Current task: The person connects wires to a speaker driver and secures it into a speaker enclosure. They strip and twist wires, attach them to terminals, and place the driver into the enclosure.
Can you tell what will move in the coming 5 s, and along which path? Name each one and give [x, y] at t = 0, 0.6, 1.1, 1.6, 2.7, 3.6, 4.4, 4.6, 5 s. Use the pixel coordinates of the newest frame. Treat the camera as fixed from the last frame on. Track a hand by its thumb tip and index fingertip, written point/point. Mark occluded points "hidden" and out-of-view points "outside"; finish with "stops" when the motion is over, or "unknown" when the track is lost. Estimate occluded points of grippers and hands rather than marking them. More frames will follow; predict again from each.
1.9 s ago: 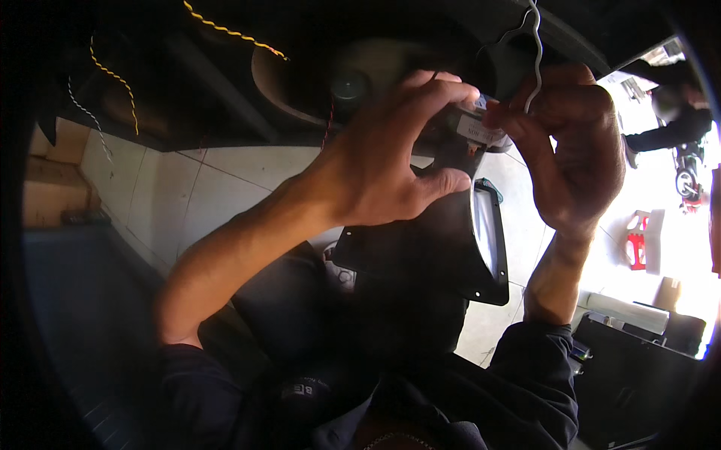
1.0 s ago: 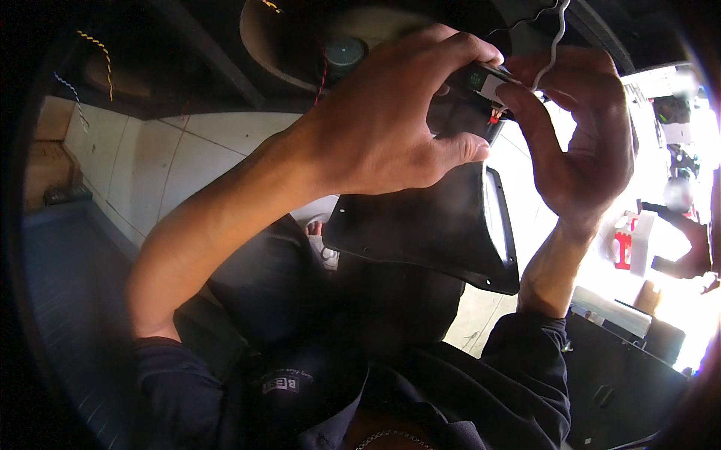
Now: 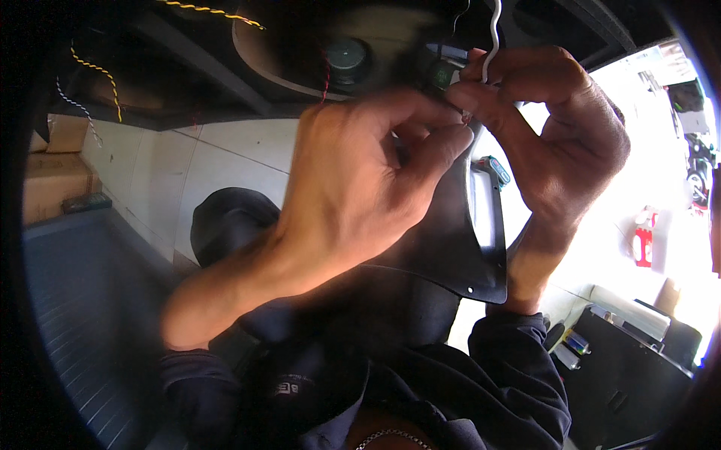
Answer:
black horn tweeter: [453, 202] [477, 215] [480, 205] [475, 203] [484, 205] [435, 196] [450, 186] [441, 180] [438, 182]
white and black twisted wire: [495, 25] [483, 27] [490, 25] [492, 24] [492, 24] outside outside outside outside
left hand: [456, 141]/[446, 125] [463, 167]/[466, 163] [464, 141]/[444, 132] [425, 126]/[428, 136] [460, 128]/[468, 138] [460, 157]/[430, 52] [442, 100]/[423, 122] [449, 104]/[438, 125] [479, 127]/[460, 137]
right hand: [465, 96]/[486, 82] [470, 98]/[487, 97] [479, 97]/[490, 96] [476, 97]/[494, 94] [482, 94]/[502, 90] [412, 147]/[507, 51] [495, 170]/[491, 6] [527, 153]/[503, 15] [544, 134]/[555, 19]

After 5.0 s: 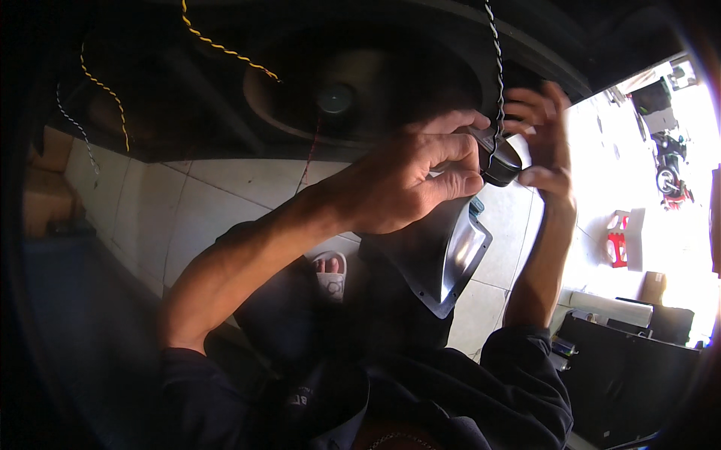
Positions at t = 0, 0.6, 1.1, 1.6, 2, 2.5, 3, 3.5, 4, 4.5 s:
black horn tweeter: [445, 225] [433, 217] [426, 220] [426, 221] [434, 225] [442, 238] [445, 235] [452, 252] [449, 233] [446, 226]
white and black twisted wire: [499, 67] [497, 84] [493, 83] [492, 81] [493, 79] [499, 83] [494, 69] [495, 62] [496, 70] [493, 73]
left hand: [480, 185]/[463, 191] [463, 177]/[456, 174] [451, 177]/[456, 155] [456, 176]/[458, 159] [464, 165]/[459, 143] [480, 172]/[469, 181] [475, 192]/[456, 182] [467, 173]/[463, 166] [455, 158]/[457, 176] [459, 158]/[463, 172]
right hand: [522, 182]/[533, 83] [512, 135]/[523, 93] [497, 136]/[513, 91] [490, 138]/[500, 99] [492, 145]/[500, 106] [491, 149]/[495, 118] [479, 148]/[486, 114] [482, 148]/[489, 112] stops

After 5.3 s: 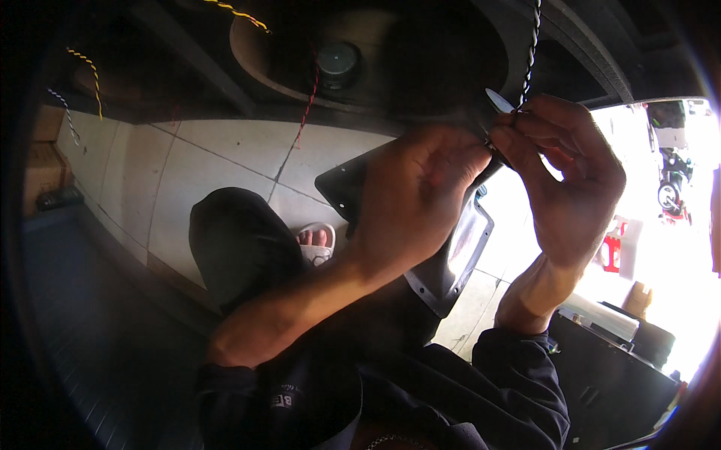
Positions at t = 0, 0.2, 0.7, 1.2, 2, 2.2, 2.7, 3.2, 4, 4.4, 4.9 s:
black horn tweeter: [460, 225] [451, 217] [466, 220] [622, 199] hidden hidden outside stops
white and black twisted wire: [533, 51] [525, 48] [510, 1] hidden hidden hidden hidden hidden hidden hidden hidden
round speaker driver with silver magnet: [337, 63] [337, 63] [337, 63] [337, 63] [337, 63] [337, 63] [337, 63] [335, 68] [329, 69] [197, 151] [225, 150]
yellow and black twisted wire: [239, 13] [239, 13] [239, 13] [239, 13] [239, 13] [239, 13] [239, 13] [239, 13] [239, 13] [239, 13] outside
left hand: [482, 159]/[475, 154] [475, 157]/[473, 157] [475, 173]/[469, 173] [546, 268]/[566, 100] outside unknown
right hand: [502, 136]/[523, 97] [498, 137]/[523, 96] [537, 177]/[543, 103] unknown

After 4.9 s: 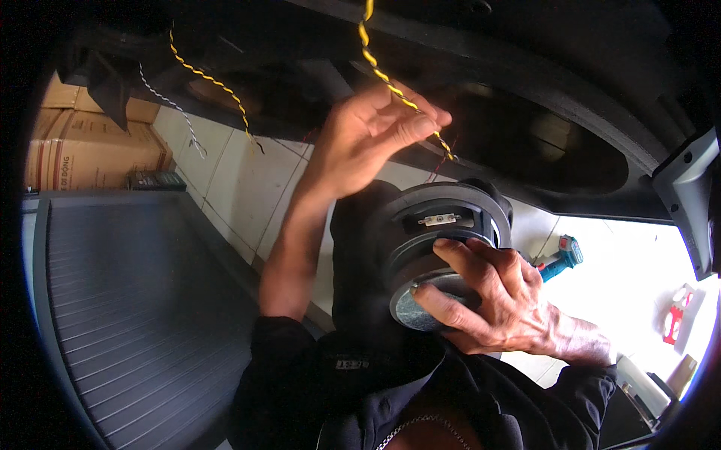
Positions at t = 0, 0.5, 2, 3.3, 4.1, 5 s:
round speaker driver with silver magnet: [442, 256] [398, 244] [401, 251] stops
yellow and black twisted wire: [385, 79] [389, 74] [363, 82] [391, 101] [429, 47] outside
left hand: [426, 126]/[430, 113] [403, 154]/[415, 133] [351, 218]/[342, 196] [360, 66]/[398, 75] [383, 122]/[405, 106] [386, 168]/[389, 139]
right hand: [455, 303]/[418, 289] [434, 317]/[402, 274] [425, 121]/[415, 122] outside [502, 272]/[498, 269] [629, 344]/[624, 324]

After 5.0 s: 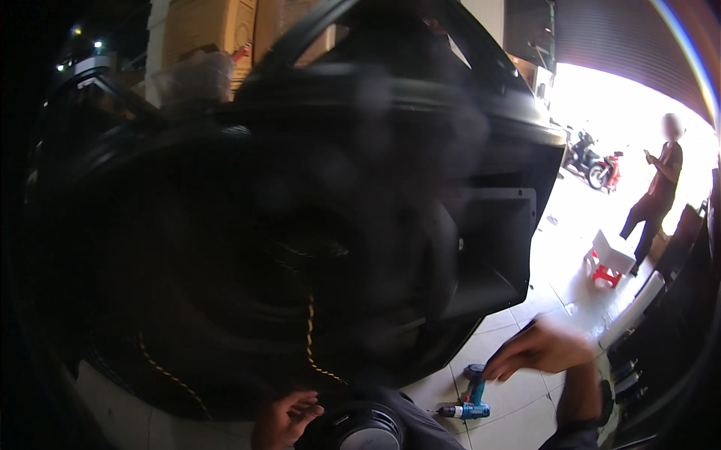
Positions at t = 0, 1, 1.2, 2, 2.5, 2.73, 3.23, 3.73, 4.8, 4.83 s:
yellow and black twisted wire: [310, 343] [310, 343] [310, 343] [310, 343] [339, 320] [326, 326] [312, 360] [311, 370] [294, 358] [293, 357]
left hand: [323, 409]/[316, 395] [309, 435]/[305, 417] [305, 436]/[302, 419] [310, 428]/[307, 414] [331, 399]/[327, 391] [337, 392]/[327, 387] [305, 409]/[311, 404] [294, 411]/[294, 409] [280, 419]/[282, 419] [277, 420]/[281, 419]
right hand: [500, 376]/[487, 376] [201, 78]/[202, 74] [188, 96]/[187, 97] [154, 208]/[150, 191] [346, 369]/[349, 353] [325, 375]/[326, 367] [308, 391]/[296, 374] [308, 396]/[301, 379] [297, 419]/[290, 417] [294, 417]/[287, 415]

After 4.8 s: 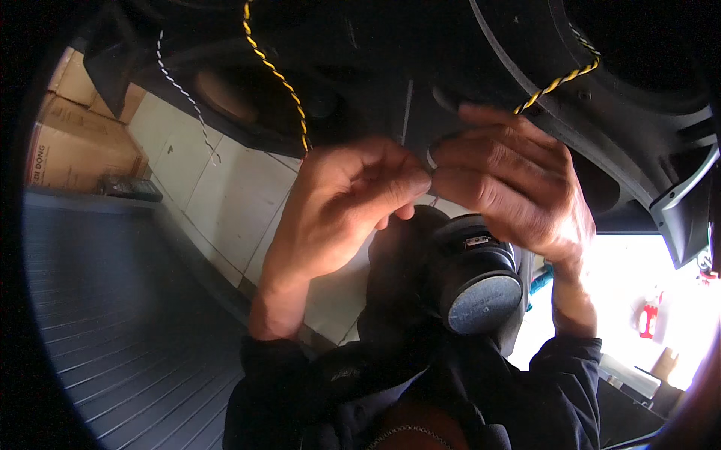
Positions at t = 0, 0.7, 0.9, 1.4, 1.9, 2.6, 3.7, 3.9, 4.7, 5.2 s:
yellow and black twisted wire: [539, 96] [545, 81] [543, 82] [534, 87] [556, 86] [536, 66] [552, 87] [545, 85] [544, 75] [543, 63]
left hand: [418, 182]/[417, 182] [389, 165]/[413, 168] [359, 161]/[369, 134] [392, 172]/[406, 160] [376, 152]/[388, 163] [376, 152]/[374, 131] [393, 159]/[398, 159] [399, 146]/[396, 143] [414, 155]/[412, 152] [393, 154]/[408, 135]
right hand: [453, 191]/[460, 185] [447, 170]/[449, 152] [460, 167]/[475, 174] [454, 182]/[455, 182] [465, 171]/[480, 202] [466, 158]/[477, 173] [471, 166]/[471, 172] [470, 165]/[465, 168] [453, 162]/[467, 136] [454, 149]/[471, 128]

